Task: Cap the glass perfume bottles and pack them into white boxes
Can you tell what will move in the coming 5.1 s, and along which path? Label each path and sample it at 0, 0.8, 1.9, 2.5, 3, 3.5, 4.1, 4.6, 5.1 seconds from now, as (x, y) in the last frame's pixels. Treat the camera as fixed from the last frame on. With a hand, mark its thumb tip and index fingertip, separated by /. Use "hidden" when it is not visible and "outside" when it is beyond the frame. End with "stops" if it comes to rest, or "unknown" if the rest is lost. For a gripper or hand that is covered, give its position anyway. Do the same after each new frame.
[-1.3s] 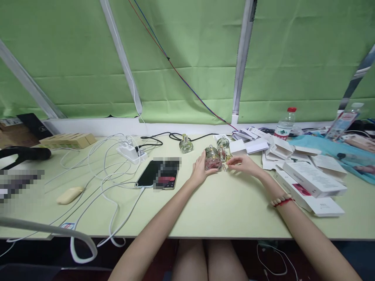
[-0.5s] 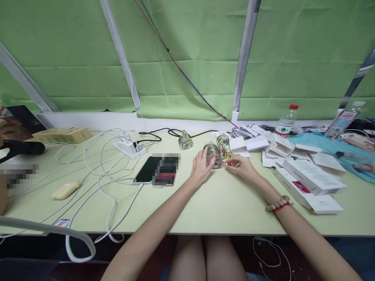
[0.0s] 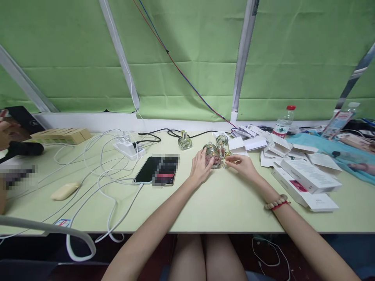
round pale green glass perfume bottle: (185, 143) (185, 143) (185, 143) (185, 143) (185, 143) (187, 142) (188, 142) (192, 149) (194, 153)
right hand: (225, 162)/(225, 160) (224, 169)/(223, 160) (222, 172)/(224, 170) stops

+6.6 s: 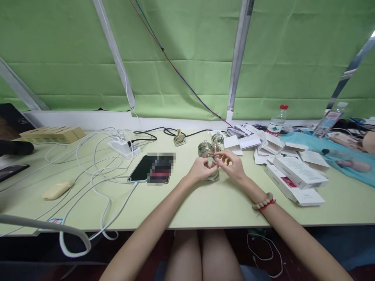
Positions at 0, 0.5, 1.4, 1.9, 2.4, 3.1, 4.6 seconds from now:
left hand: (218, 166)/(210, 171) (220, 171)/(218, 171) (219, 173)/(221, 165) (218, 172)/(212, 172) (221, 170)/(217, 171) (222, 168)/(217, 170) (224, 169)/(215, 146)
right hand: (217, 159)/(214, 156) (211, 163)/(209, 163) (212, 161)/(207, 161) (212, 161)/(207, 155) (214, 158)/(208, 153) (216, 156)/(213, 150) (220, 158)/(224, 155)

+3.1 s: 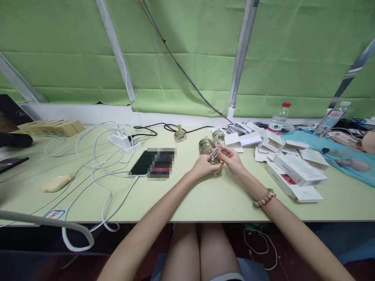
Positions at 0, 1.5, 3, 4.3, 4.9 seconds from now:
round pale green glass perfume bottle: (215, 165) (215, 164) (211, 158) (208, 159) (208, 159)
left hand: (222, 164)/(217, 166) (224, 165)/(215, 142) (217, 157)/(203, 141) (184, 135)/(175, 128) (188, 140)/(183, 138)
right hand: (217, 152)/(213, 146) (220, 154)/(224, 152) (224, 157)/(225, 153) (218, 161)/(216, 160) (224, 159)/(221, 155)

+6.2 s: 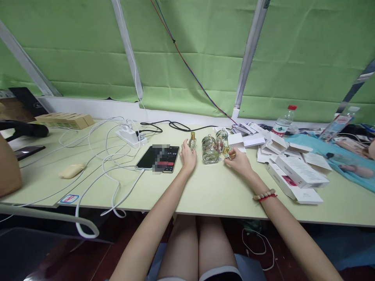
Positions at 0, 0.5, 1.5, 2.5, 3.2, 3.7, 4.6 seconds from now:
round glass perfume bottle with gold top: (192, 144) (192, 144) (197, 158) (217, 161) (217, 161) (216, 160) (217, 156)
left hand: (192, 150)/(189, 139) (193, 150)/(191, 139) (201, 145)/(199, 155) (227, 169)/(219, 138) (222, 165)/(222, 151) (221, 166)/(221, 158) (222, 166)/(220, 157)
right hand: (226, 160)/(228, 156) (226, 156)/(226, 154) (227, 150)/(227, 148) (215, 156)/(212, 152) (216, 155)/(212, 149) (217, 154)/(212, 149) (216, 154)/(215, 147)

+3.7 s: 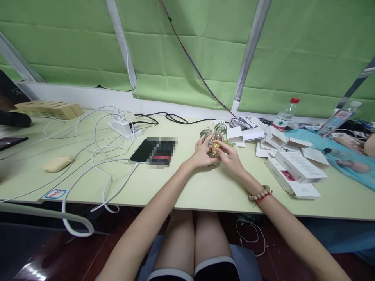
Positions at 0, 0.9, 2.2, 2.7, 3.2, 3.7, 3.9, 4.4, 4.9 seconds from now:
round glass perfume bottle with gold top: (214, 155) (215, 150) (213, 151) (213, 153) (204, 158) (197, 154) (192, 150) (191, 145) (193, 142)
left hand: (220, 160)/(219, 153) (220, 160)/(218, 152) (211, 143)/(209, 135) (220, 155)/(205, 156) (209, 155)/(200, 157) (201, 150)/(193, 154) (196, 145)/(188, 150) (196, 140)/(188, 146) (209, 139)/(201, 143)
right hand: (215, 148)/(211, 142) (215, 148)/(213, 140) (213, 151)/(215, 145) (214, 152)/(218, 152) (225, 142)/(221, 141) (217, 149)/(215, 145) (213, 153)/(214, 147) (222, 150)/(218, 149) (219, 155)/(217, 153)

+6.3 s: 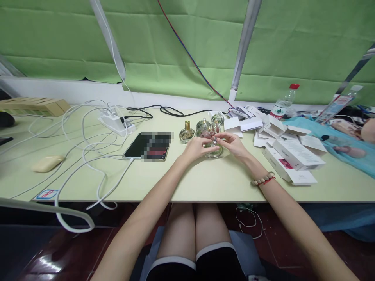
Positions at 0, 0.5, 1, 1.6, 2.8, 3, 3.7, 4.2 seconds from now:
small silver perfume cap: hidden hidden hidden hidden (220, 140) (220, 139) (218, 130) (216, 133)
left hand: (219, 148)/(213, 147) (219, 148)/(216, 144) (219, 148)/(213, 148) (219, 150)/(212, 147) (215, 144)/(213, 140) (214, 139)/(215, 133) (217, 142)/(214, 141) (219, 151)/(212, 147)
right hand: (216, 140)/(214, 137) (215, 141)/(213, 139) (218, 138)/(213, 131) (216, 138)/(214, 137) (220, 142)/(219, 138) (221, 141)/(221, 138) (221, 131)/(219, 125) (216, 138)/(214, 133)

